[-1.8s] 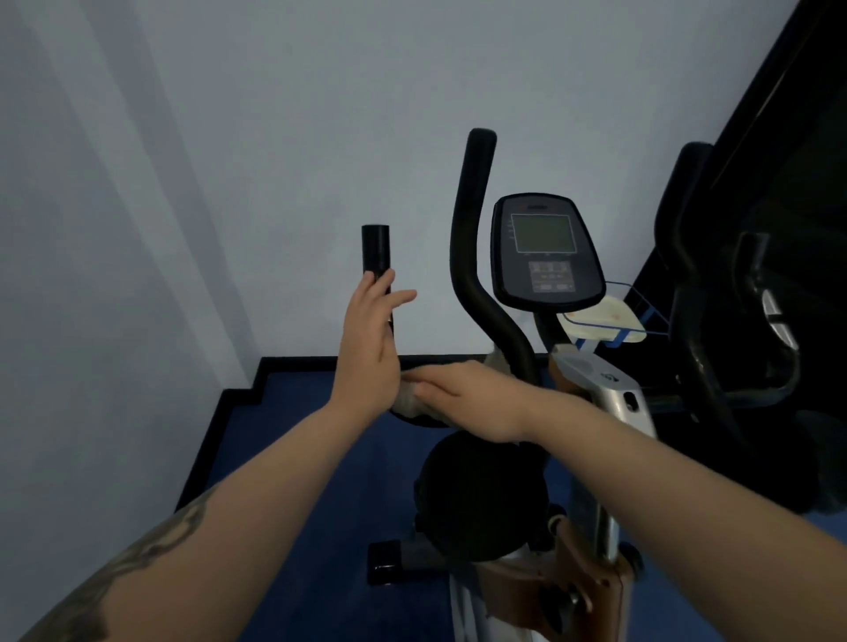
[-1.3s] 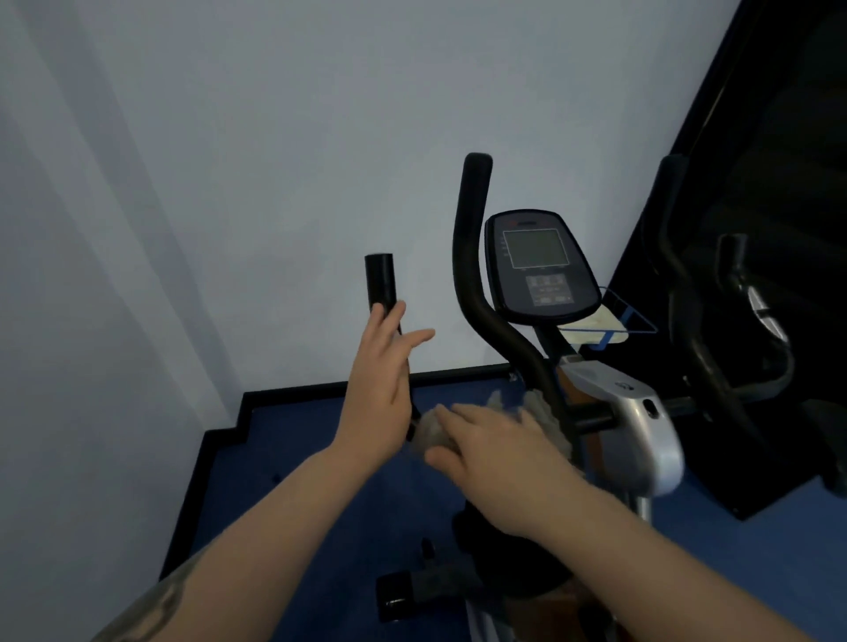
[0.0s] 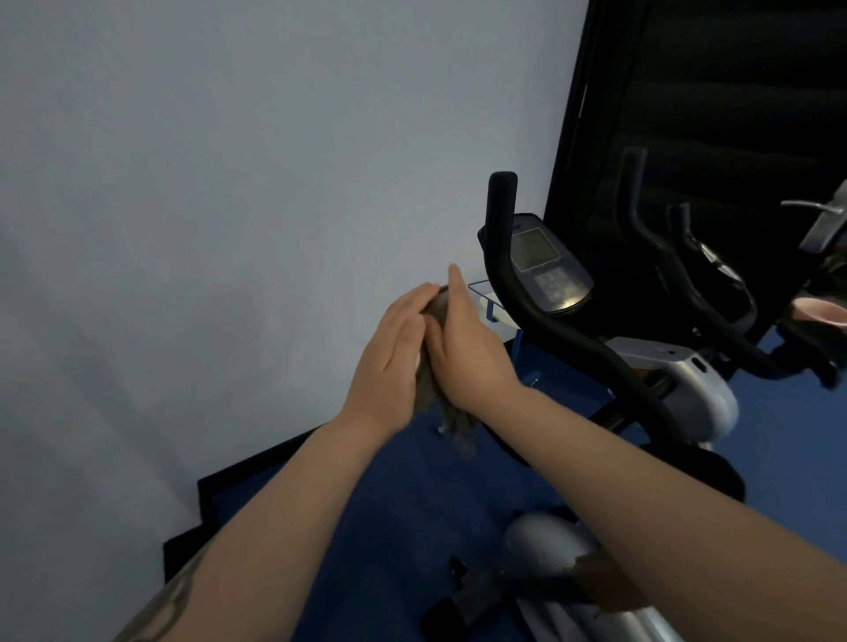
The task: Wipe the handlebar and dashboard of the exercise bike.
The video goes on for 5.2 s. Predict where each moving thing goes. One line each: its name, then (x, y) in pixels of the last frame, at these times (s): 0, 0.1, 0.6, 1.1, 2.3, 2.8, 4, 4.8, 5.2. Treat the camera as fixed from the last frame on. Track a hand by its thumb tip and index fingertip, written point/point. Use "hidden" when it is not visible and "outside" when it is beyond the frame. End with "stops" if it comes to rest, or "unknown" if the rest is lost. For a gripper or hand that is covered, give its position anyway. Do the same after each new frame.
grey cleaning cloth: (434, 377) (451, 398) (484, 435) (572, 479) (580, 346) (597, 347) (669, 377) (615, 343) (601, 327)
left hand: (416, 317)/(435, 290) (415, 315)/(436, 291) (449, 338)/(440, 287) (490, 364)/(463, 317) (552, 377)/(547, 385) (555, 381)/(544, 402) (592, 392)/(581, 412) (591, 395)/(579, 423) (588, 392)/(572, 419)
right hand: (418, 319)/(446, 266) (432, 350)/(448, 318) (440, 384)/(456, 385) (546, 468)/(531, 444) (577, 358)/(576, 332) (590, 355)/(586, 338) (662, 384)/(641, 393) (611, 338)/(600, 354) (603, 327)/(585, 339)

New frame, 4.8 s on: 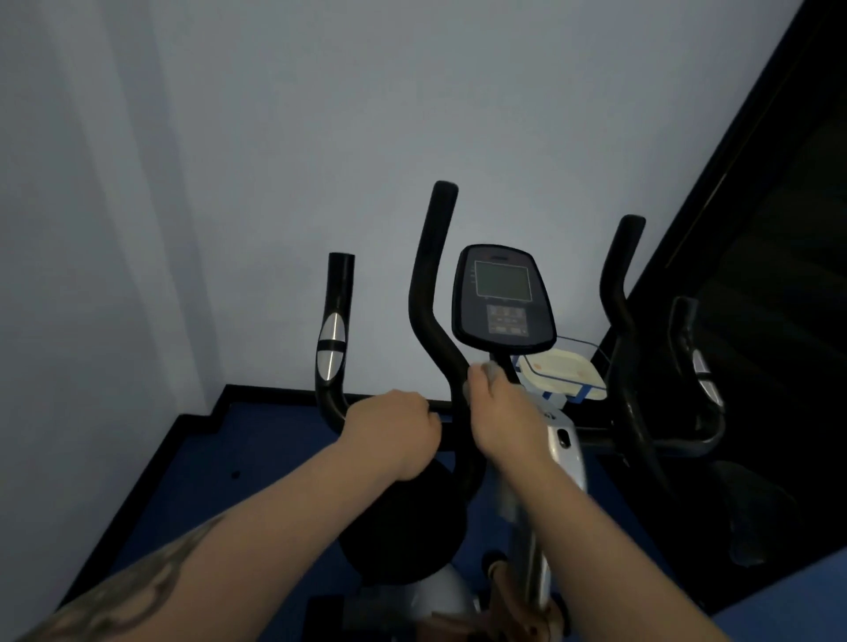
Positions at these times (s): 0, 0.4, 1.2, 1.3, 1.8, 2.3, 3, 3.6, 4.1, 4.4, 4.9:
grey cleaning cloth: (487, 376) (491, 360) (487, 400) (486, 387) (494, 365) (488, 382) (385, 412) (440, 402) (394, 417) (376, 409) (441, 254)
left hand: (432, 407)/(415, 430) (431, 403)/(412, 423) (431, 403)/(414, 423) (430, 407)/(413, 422) (427, 407)/(412, 425) (429, 407)/(413, 426) (339, 393)/(362, 386) (332, 393)/(350, 397) (377, 276)/(381, 286) (395, 236)/(386, 269) (417, 165)/(425, 193)
right hand: (479, 366)/(474, 383) (484, 356)/(478, 367) (478, 392)/(474, 386) (485, 376)/(475, 382) (477, 370)/(476, 374) (487, 386)/(482, 385) (363, 417)/(375, 421) (344, 399)/(351, 420) (342, 356)/(362, 349) (354, 326)/(363, 345) (470, 229)/(471, 235)

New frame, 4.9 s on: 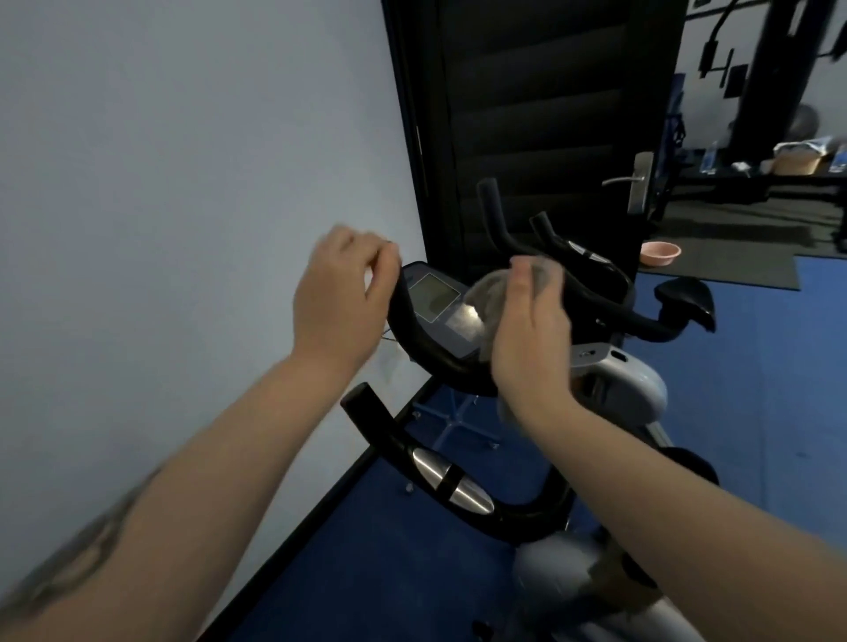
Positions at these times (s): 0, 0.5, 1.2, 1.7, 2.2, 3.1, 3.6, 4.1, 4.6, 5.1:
grey cleaning cloth: (492, 302) (409, 348) (420, 367) (444, 360) (420, 368) (444, 377) (433, 369) (462, 374) (429, 351) (448, 368)
left hand: (388, 243)/(394, 266) (411, 228)/(401, 262) (404, 231)/(399, 264) stops
right hand: (520, 259)/(499, 267) (419, 325)/(417, 309) (396, 342)/(428, 338) (438, 357)/(452, 356) (400, 336)/(407, 332) (442, 343)/(457, 345) (441, 364)/(437, 342) (468, 349)/(464, 349) (392, 345)/(430, 336) (423, 353)/(437, 339)

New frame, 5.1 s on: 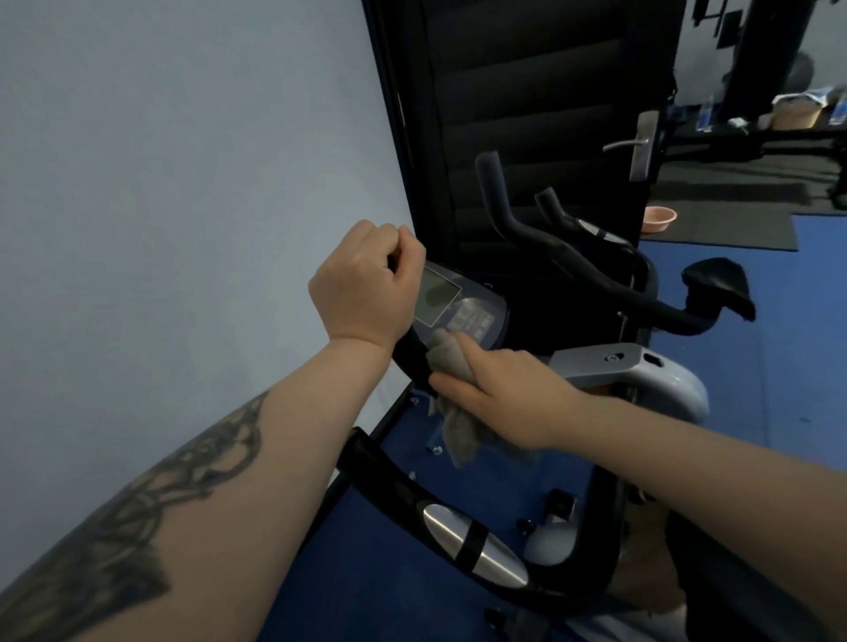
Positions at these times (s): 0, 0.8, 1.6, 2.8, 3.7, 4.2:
grey cleaning cloth: (457, 390) (437, 386) (462, 387) (460, 413) (478, 399) (442, 371)
right hand: (426, 376)/(440, 354) (407, 359)/(414, 340) (440, 381)/(433, 350) (416, 354)/(418, 358) (435, 357)/(456, 376) (420, 371)/(425, 364)

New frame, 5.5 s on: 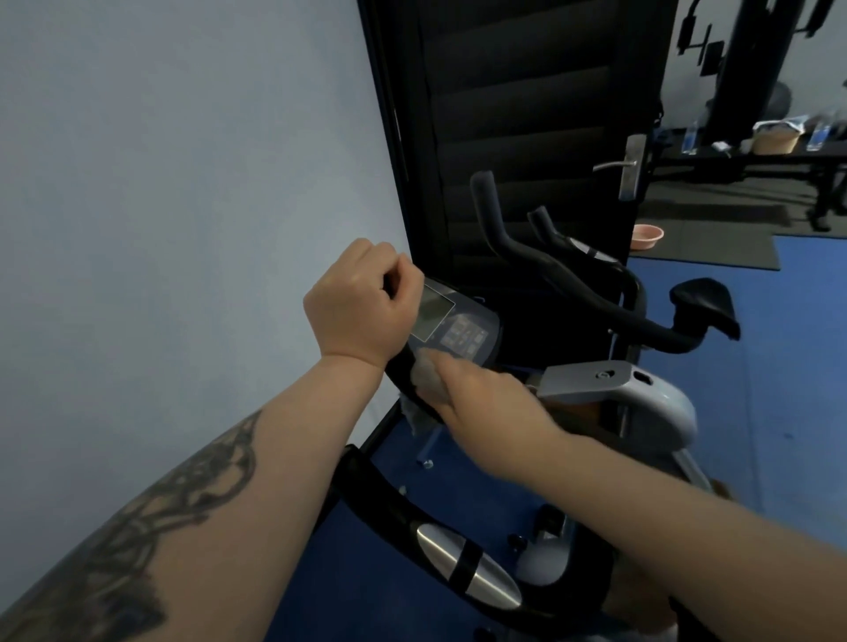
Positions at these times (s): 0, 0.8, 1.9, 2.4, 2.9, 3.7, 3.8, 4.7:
grey cleaning cloth: (426, 384) (462, 389) (428, 346) (436, 378) (511, 382) (545, 399) (574, 407) (653, 441)
left hand: (392, 257)/(390, 288) (391, 256)/(391, 289) (392, 255)/(391, 287) (392, 255)/(391, 289) (392, 256)/(391, 288) (404, 265)/(404, 268) (426, 305)/(407, 269) (617, 531)/(582, 485)
right hand: (432, 398)/(414, 360) (467, 394)/(460, 366) (420, 368)/(421, 340) (436, 406)/(418, 340) (507, 389)/(484, 363) (548, 415)/(516, 383) (580, 422)/(540, 392) (686, 518)/(627, 507)

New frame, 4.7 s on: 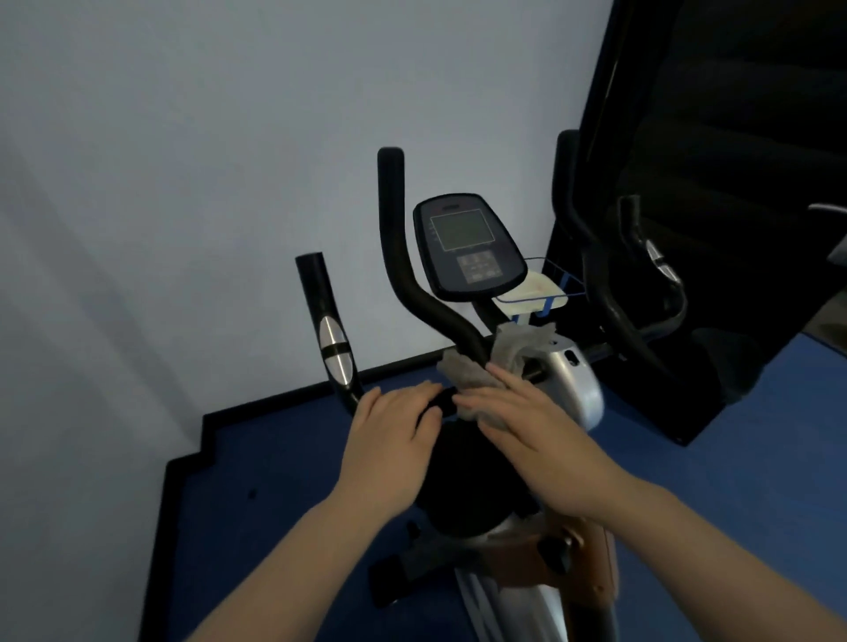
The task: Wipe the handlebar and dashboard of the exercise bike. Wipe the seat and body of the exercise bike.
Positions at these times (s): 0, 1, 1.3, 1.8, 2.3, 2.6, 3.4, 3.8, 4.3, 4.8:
grey cleaning cloth: (496, 365) (374, 606) outside outside hidden hidden hidden hidden hidden hidden
left hand: (432, 399)/(443, 372) outside/(281, 594) outside outside unknown
right hand: (475, 418)/(447, 390) (359, 632)/(345, 567) outside outside unknown

